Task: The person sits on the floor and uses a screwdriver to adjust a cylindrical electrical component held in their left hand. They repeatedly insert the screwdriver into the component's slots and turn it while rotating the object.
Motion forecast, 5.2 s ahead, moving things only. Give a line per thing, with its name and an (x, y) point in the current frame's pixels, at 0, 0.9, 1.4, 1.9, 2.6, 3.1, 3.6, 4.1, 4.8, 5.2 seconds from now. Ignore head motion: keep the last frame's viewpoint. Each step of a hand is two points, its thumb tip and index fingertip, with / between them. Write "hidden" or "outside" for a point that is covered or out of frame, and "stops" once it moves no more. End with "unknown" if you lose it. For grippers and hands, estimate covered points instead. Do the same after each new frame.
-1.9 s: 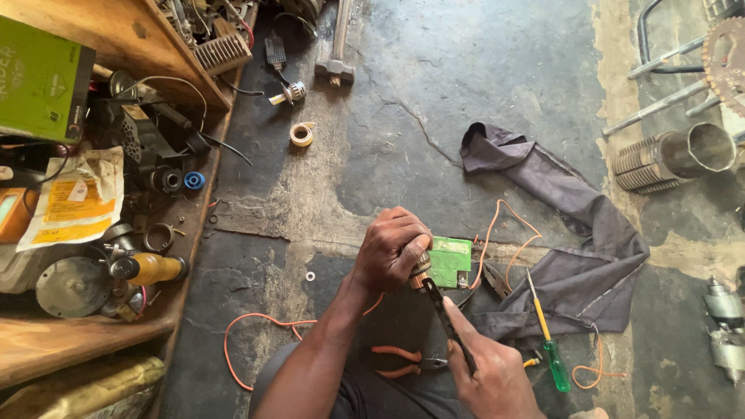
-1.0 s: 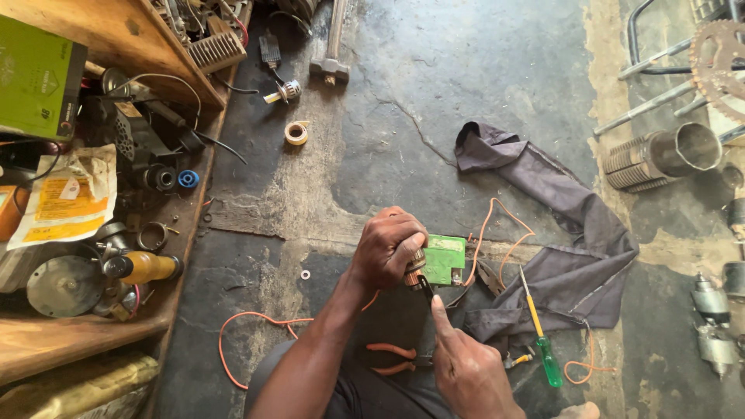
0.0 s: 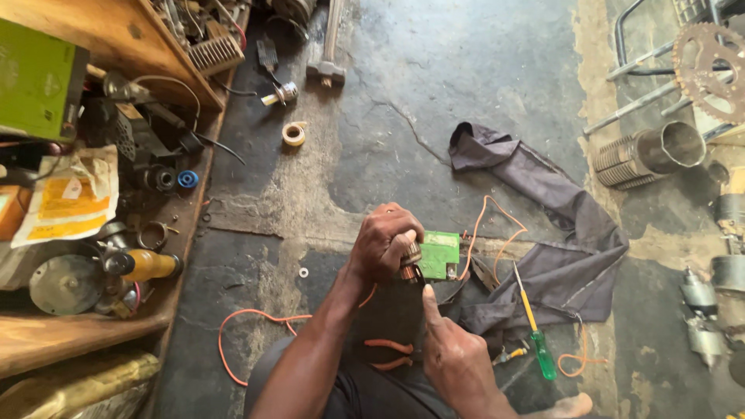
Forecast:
left hand: (410, 237)/(415, 239) (406, 243)/(414, 242) (407, 240)/(414, 240) (407, 239)/(413, 240) (406, 238)/(414, 240) (405, 238)/(412, 239) (404, 240)/(411, 241) (405, 239)/(413, 240) (414, 239)/(405, 207) (413, 234)/(405, 230)

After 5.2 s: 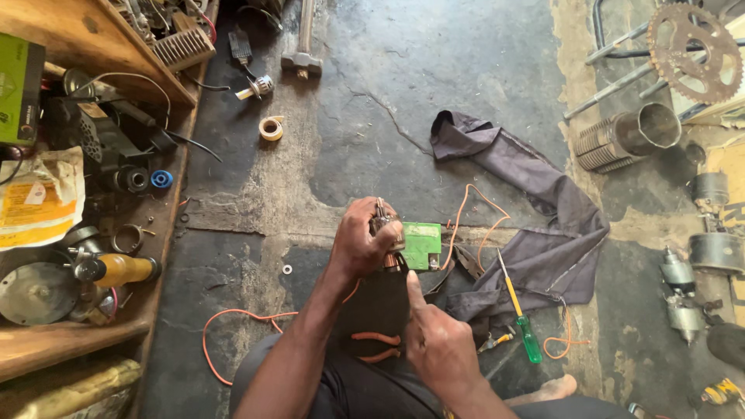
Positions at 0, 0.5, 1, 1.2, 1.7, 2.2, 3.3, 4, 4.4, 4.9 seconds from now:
flat black metal blade tool: (405, 269) (405, 271) (406, 274) (404, 271) (407, 279) (435, 285) (423, 289) (405, 269) stops
right hand: (415, 321)/(413, 274) (411, 322)/(414, 277) (413, 324)/(415, 278) (410, 321)/(410, 277) (411, 326)/(412, 281) (438, 316)/(444, 272) (428, 321)/(431, 274) (411, 325)/(413, 277) stops

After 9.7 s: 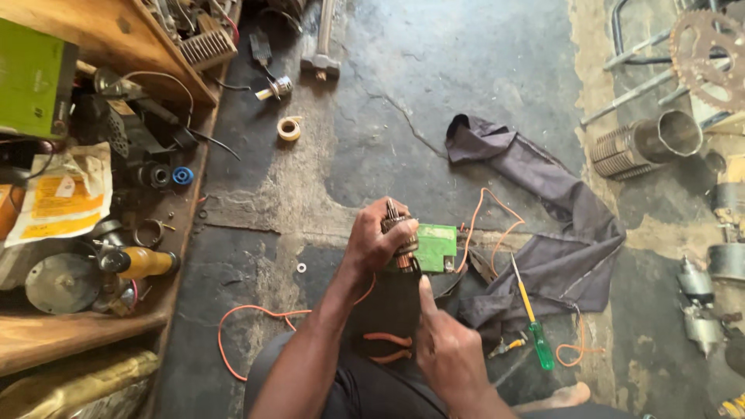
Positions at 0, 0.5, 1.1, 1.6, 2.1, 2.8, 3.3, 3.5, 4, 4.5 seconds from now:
flat black metal blade tool: (418, 272) (419, 276) (424, 281) (468, 283) (439, 292) (433, 289) (425, 275) (424, 277) (422, 273) (420, 267)
right hand: (426, 326)/(425, 280) (424, 321)/(423, 276) (431, 326)/(431, 283) (463, 313)/(476, 263) (442, 323)/(446, 280) (435, 324)/(439, 278) (431, 317)/(436, 270) (429, 320)/(435, 274) stops

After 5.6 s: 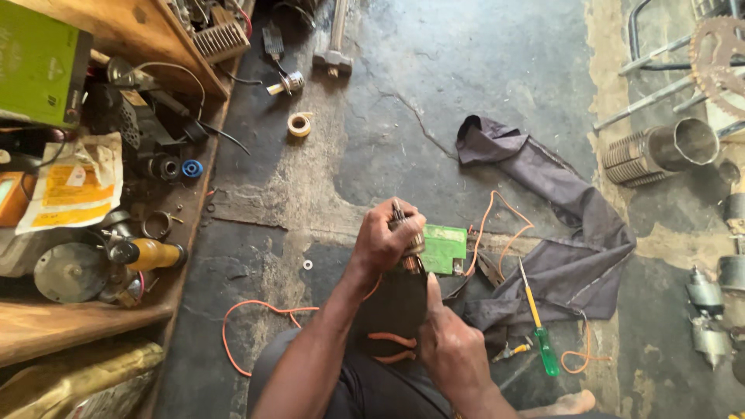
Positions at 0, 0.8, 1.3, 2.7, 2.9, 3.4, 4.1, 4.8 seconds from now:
flat black metal blade tool: (425, 274) (440, 294) (430, 278) (426, 274) (428, 281) (427, 281) (429, 280) (425, 273)
right hand: (429, 324)/(437, 278) (444, 326)/(451, 282) (436, 322)/(439, 283) (427, 328)/(429, 292) (426, 323)/(434, 282) (428, 332)/(435, 291) (434, 325)/(436, 280) (428, 324)/(433, 281)

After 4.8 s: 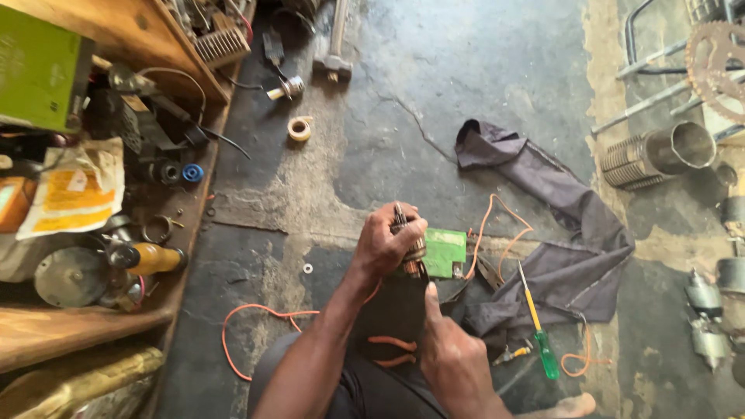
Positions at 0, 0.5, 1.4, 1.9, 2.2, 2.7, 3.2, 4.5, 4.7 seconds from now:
flat black metal blade tool: (425, 279) (429, 293) (441, 298) (434, 286) (425, 285) (420, 284) (422, 284) (423, 286) (421, 278)
right hand: (428, 331)/(432, 288) (431, 337)/(433, 294) (444, 332)/(448, 290) (441, 330)/(442, 286) (433, 334)/(436, 293) (418, 324)/(437, 294) (414, 333)/(435, 294) (426, 332)/(434, 290) (428, 335)/(434, 292)

